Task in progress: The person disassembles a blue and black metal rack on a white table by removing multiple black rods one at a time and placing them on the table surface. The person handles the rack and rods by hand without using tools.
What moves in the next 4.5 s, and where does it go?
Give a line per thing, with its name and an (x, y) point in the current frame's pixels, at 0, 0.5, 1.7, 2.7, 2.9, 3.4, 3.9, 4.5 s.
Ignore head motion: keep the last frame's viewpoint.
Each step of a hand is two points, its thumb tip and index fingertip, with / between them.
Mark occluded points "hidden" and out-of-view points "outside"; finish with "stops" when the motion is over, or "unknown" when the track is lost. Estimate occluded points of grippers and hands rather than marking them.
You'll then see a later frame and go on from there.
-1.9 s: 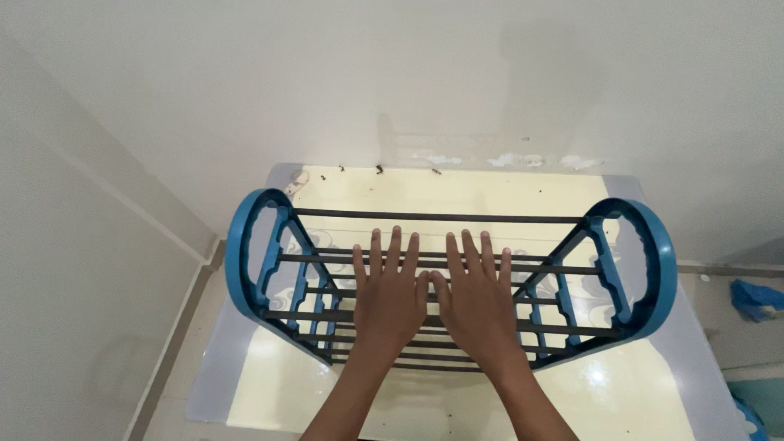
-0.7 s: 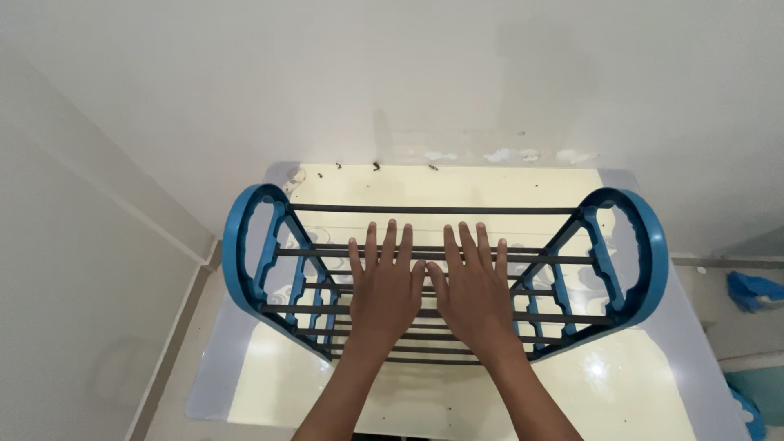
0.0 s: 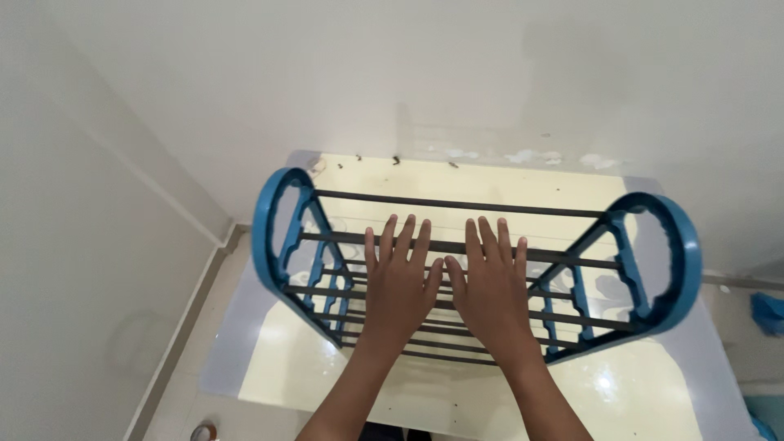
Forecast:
black metal rod: (451, 306) (451, 306) (412, 295) (390, 305) (409, 309) (420, 330) (420, 330) (515, 365)
left hand: (440, 262)/(424, 225) (391, 271)/(380, 243) (325, 274)/(323, 251) (326, 275)/(325, 258) (316, 276)/(305, 248) (366, 309)/(367, 294) (459, 328)/(462, 306) (614, 350)/(613, 333)
right hand: (449, 261)/(472, 225) (406, 273)/(420, 232) (326, 281)/(335, 275) (323, 297)/(333, 285) (344, 294)/(347, 278) (388, 308)/(388, 278) (465, 331)/(480, 309) (654, 358)/(671, 354)

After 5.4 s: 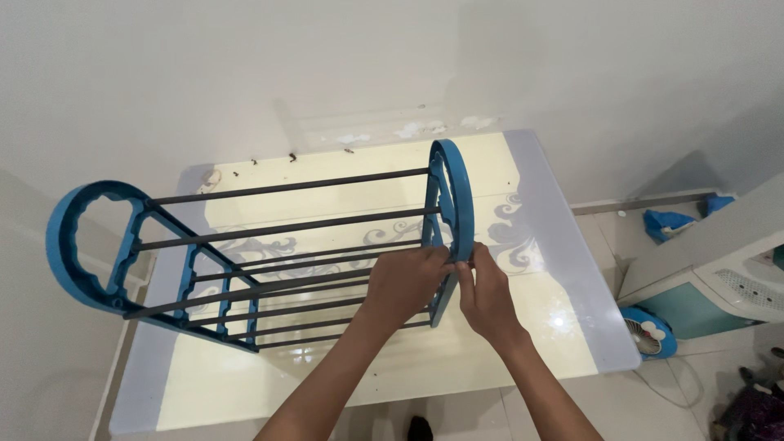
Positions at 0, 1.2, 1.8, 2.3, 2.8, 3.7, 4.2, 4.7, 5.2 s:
black metal rod: (292, 283) (291, 330) (339, 401) (425, 418) (484, 410) (583, 310) (561, 298) (547, 287) (540, 280)
left hand: (454, 267)/(438, 264) (436, 296)/(431, 294) (412, 365)/(405, 365) (413, 398)/(413, 385) (463, 399)/(456, 393) (550, 305)/(550, 288) (515, 314)/(504, 283) stops
right hand: (462, 261)/(462, 255) (457, 297)/(457, 283) (455, 373)/(450, 353) (466, 399)/(463, 379) (504, 400)/(500, 393) (583, 330)/(574, 310) (557, 308)/(556, 299) (542, 300)/(548, 296) (535, 295)/(544, 289)

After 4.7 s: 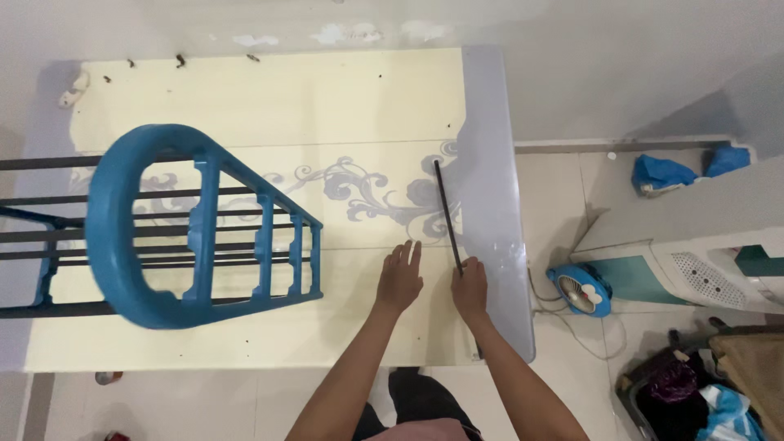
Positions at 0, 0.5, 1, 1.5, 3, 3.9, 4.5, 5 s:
black metal rod: (459, 260) (454, 250) (459, 244) (430, 231) stops
black metal rod: (24, 164) (24, 164) (24, 164) (24, 164) (24, 164) (57, 137) (66, 140) (119, 129)
left hand: (422, 279)/(418, 241) (419, 280)/(417, 244) (408, 283)/(402, 250) (351, 341)/(342, 306) (239, 223)/(235, 212) (232, 143)/(233, 126) (229, 148)/(220, 138) (132, 132)/(137, 133)
right hand: (456, 269)/(464, 265) (449, 263)/(462, 257) (437, 280)/(450, 258) (364, 321)/(373, 296) (241, 208)/(267, 183) (232, 142)/(246, 157) (240, 144)/(250, 162) (145, 237)/(124, 221)

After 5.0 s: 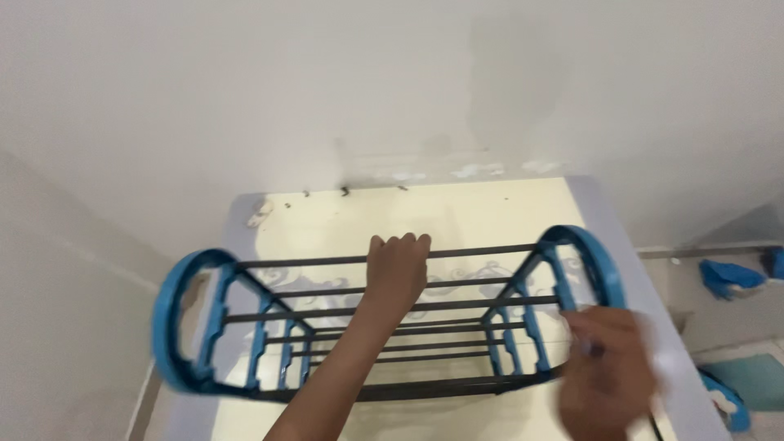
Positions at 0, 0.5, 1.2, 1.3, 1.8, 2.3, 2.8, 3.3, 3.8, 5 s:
black metal rod: (390, 257) (402, 251) (415, 235) (414, 234) (410, 247) (411, 247) (417, 243) (409, 243) (395, 245) (423, 232)
left hand: (412, 259)/(418, 260) (345, 266)/(346, 252) (253, 271)/(254, 244) (258, 274)/(258, 250) (255, 274)/(247, 227) (255, 270)/(253, 228) (255, 268)/(251, 226) (257, 271)/(251, 226) (248, 277)/(244, 237) (247, 274)/(247, 231)
right hand: (575, 327)/(575, 316) (369, 261)/(372, 253) (318, 258)/(325, 250) (315, 259)/(325, 251) (265, 267)/(272, 264) (270, 271)/(273, 263) (270, 270)/(279, 255) (270, 265)/(272, 260) (336, 260)/(347, 256) (263, 269)/(275, 263)

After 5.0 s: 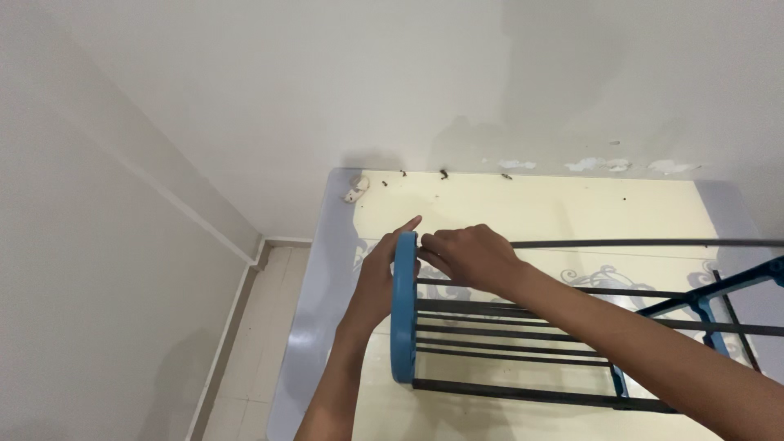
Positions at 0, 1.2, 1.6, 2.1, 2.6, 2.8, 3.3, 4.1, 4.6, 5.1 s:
black metal rod: (606, 243) outside outside outside outside outside outside outside (773, 393) (759, 390)
left hand: (415, 262)/(420, 217) (461, 321)/(458, 310) outside outside outside outside outside (744, 436)/(742, 399) (708, 422)/(689, 382) (708, 422)/(688, 384)
right hand: (423, 258)/(432, 253) (587, 317)/(576, 293) outside/(675, 435) outside outside outside outside outside (735, 399)/(736, 393) (729, 401)/(724, 390)

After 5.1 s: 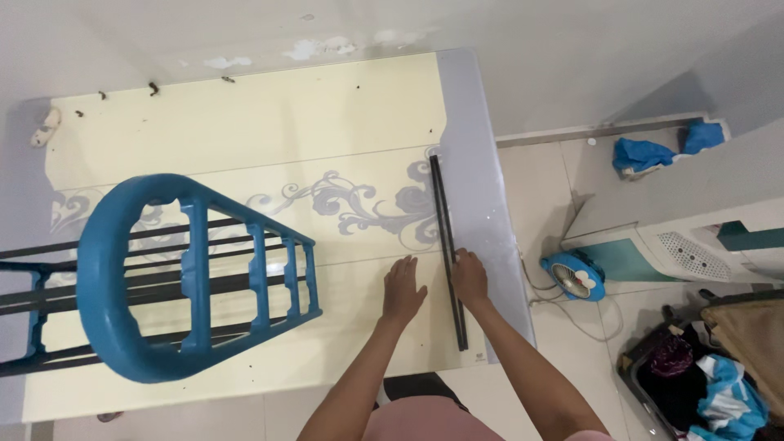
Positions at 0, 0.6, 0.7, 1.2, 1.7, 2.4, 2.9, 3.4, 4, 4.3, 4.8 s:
black metal rod: (452, 252) (445, 253) (416, 232) stops
left hand: (426, 286)/(414, 256) (414, 299)/(404, 267) (405, 308)/(395, 275) (293, 364)/(277, 332) (75, 383)/(27, 360) outside outside outside outside outside outside
right hand: (456, 263)/(456, 254) (432, 278)/(436, 257) (416, 291)/(417, 269) (302, 357)/(294, 330) (93, 378)/(63, 359) outside outside outside outside outside outside

